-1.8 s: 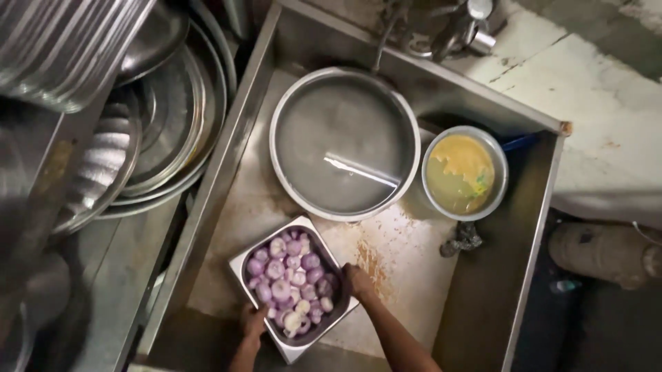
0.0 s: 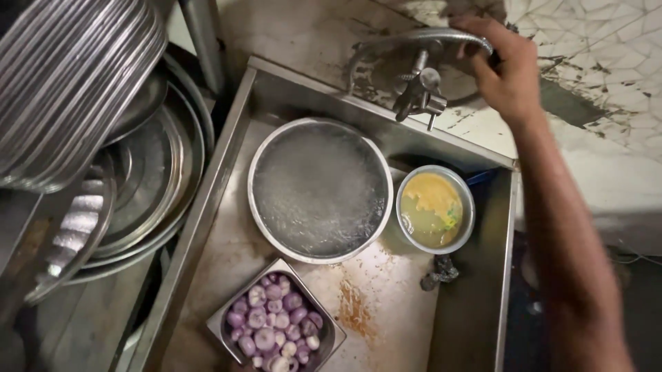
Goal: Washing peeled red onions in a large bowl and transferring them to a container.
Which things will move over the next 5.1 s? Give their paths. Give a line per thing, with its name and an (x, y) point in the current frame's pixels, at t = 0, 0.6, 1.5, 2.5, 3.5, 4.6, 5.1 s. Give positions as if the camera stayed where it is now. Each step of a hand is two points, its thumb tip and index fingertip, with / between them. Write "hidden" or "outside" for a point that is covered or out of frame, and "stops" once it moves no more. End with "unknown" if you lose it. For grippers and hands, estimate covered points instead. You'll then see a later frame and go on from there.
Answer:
rectangular steel pan of peeled red onions: (276, 323) (272, 340) (268, 354) (274, 326) (275, 333) (317, 318) (333, 343)
flexible metal faucet hose: (414, 36) (394, 232) (367, 242) (422, 277) (442, 267) (409, 255) (395, 253)
left hand: (253, 359)/(245, 354) (257, 334)/(266, 326) (269, 367)/(284, 362) (261, 359)/(256, 363) outside (304, 360)/(303, 352) outside
right hand: (483, 51)/(468, 24) (345, 306)/(323, 292) outside outside outside outside/(352, 369) outside/(350, 371)

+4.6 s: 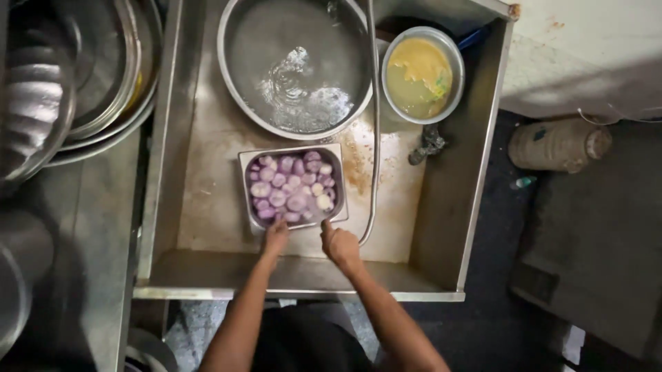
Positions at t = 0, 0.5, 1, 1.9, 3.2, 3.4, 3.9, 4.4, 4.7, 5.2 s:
flexible metal faucet hose: (376, 119) (361, 117) (357, 118) (370, 121) (362, 142) (359, 135) (351, 131) (348, 126) (348, 128) (365, 128)
left hand: (286, 224)/(287, 220) (213, 263)/(215, 254) (200, 346)/(203, 338) (194, 342)/(207, 331) (293, 201)/(288, 198) (269, 231)/(266, 228) (255, 265)/(250, 257) (256, 262)/(252, 260) (255, 263)/(251, 263) (256, 263)/(253, 265)
right hand: (321, 233)/(325, 222) (315, 231)/(322, 223) (321, 236)/(328, 234) (332, 236)/(338, 230) (324, 252)/(330, 250) (319, 250)/(326, 249) (308, 247)/(315, 245) (300, 250)/(307, 248) (293, 248)/(301, 244) (318, 231)/(326, 230)

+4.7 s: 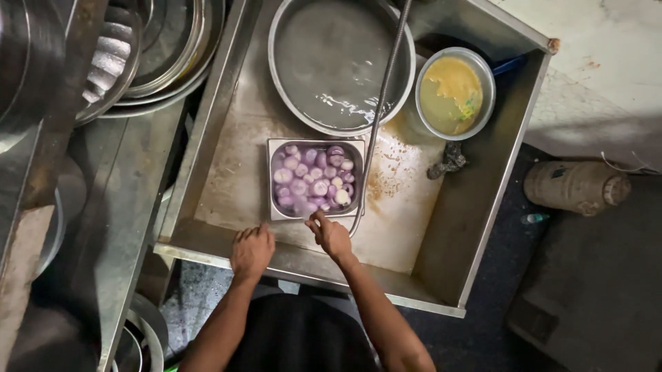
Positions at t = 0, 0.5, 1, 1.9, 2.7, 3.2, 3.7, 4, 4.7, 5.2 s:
flexible metal faucet hose: (376, 119) (392, 122) (392, 124) (381, 135) (369, 157) (384, 164) (377, 162) (380, 166) (372, 165) (374, 162)
left hand: (269, 232)/(264, 231) (269, 232)/(265, 233) (272, 230)/(267, 231) (321, 203)/(322, 181) (321, 189)/(322, 175) (340, 207)/(343, 200) (332, 195)/(335, 198) (328, 206)/(333, 200) (333, 207)/(341, 194) (339, 216)/(345, 204)
right hand: (306, 223)/(313, 222) (332, 212)/(339, 214) (341, 212)/(346, 215) (342, 213)/(340, 207) (324, 223)/(330, 209) (348, 218)/(356, 206) (348, 211)/(351, 208) (345, 212)/(349, 210) (345, 217)/(346, 211) (346, 216)/(346, 200)

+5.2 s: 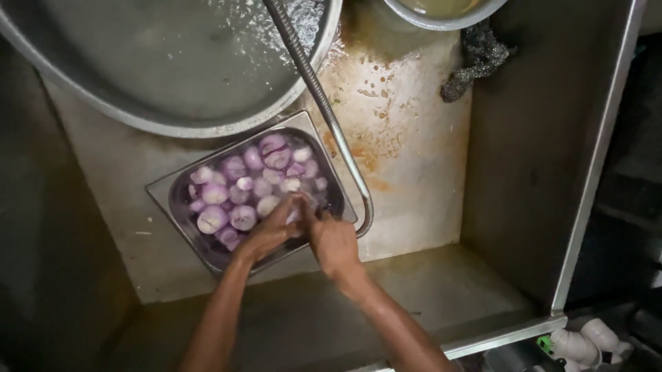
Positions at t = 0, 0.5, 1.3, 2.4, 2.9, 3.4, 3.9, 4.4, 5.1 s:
flexible metal faucet hose: (328, 114) (327, 109) (325, 98) (293, 73) (314, 59) (305, 55) (320, 46) (299, 18) outside
left hand: (307, 225)/(310, 199) (290, 193)/(287, 167) (277, 184)/(251, 155) (255, 255)/(258, 214) (256, 191)/(246, 193) (290, 223)/(287, 187) (280, 220)/(269, 205) (298, 201)/(296, 164) (291, 202)/(281, 171)
right hand: (315, 225)/(306, 198) (327, 218)/(319, 194) (320, 219)/(303, 202) (286, 241)/(282, 232) (300, 243)/(301, 233) (304, 243)/(308, 237) (318, 233)/(316, 215) (305, 213)/(300, 192) (331, 192)/(321, 171)

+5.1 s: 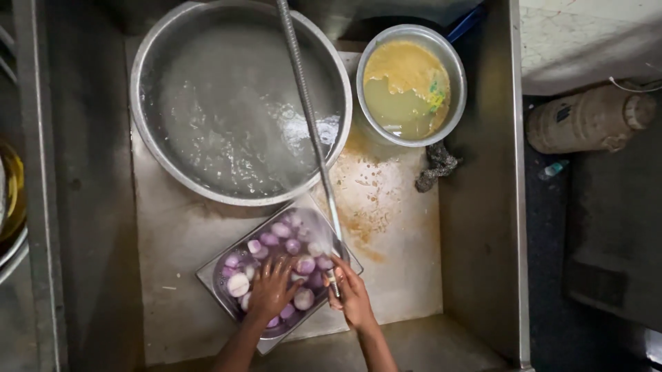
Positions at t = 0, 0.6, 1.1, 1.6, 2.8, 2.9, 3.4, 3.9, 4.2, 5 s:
flexible metal faucet hose: (319, 153) (288, 155) (227, 112) (299, 51) (299, 51) (299, 51) hidden hidden hidden hidden
left hand: (301, 283)/(294, 256) (298, 284)/(289, 258) (300, 278)/(291, 252) (301, 277)/(291, 253) (289, 276)/(281, 254) (285, 268)/(278, 247) (284, 258)/(260, 240) (277, 309)/(277, 264) (280, 263)/(273, 238) (281, 269)/(277, 269)
right hand: (337, 271)/(329, 255) (346, 259)/(331, 250) (300, 134)/(297, 134) (283, 146)/(286, 122) unknown

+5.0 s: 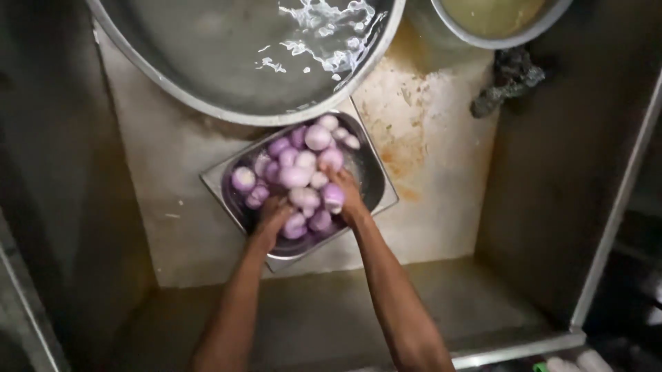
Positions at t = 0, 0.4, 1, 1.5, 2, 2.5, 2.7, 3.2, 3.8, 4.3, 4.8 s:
rectangular steel pan of peeled red onions: (300, 183) (300, 183) (300, 183) (300, 183) (300, 183) (300, 183) (299, 180) (293, 187) (289, 188) (303, 253) (307, 151)
left hand: (291, 204)/(287, 202) (295, 234)/(284, 200) (284, 181)/(255, 151) (296, 201)/(297, 176) (293, 215)/(273, 163) (274, 230)/(263, 192) (244, 217)/(216, 208) (245, 238)/(237, 223) (240, 232)/(234, 222) (225, 270)/(221, 252) (188, 159)/(199, 162)
right hand: (325, 187)/(326, 177) (292, 222)/(316, 186) (326, 171)/(345, 140) (319, 185)/(309, 164) (317, 209)/(313, 162) (331, 203)/(328, 177) (312, 160)/(328, 130) (311, 173)/(316, 138) (353, 159)/(362, 154) (381, 223)/(387, 228) (421, 101)/(417, 75)

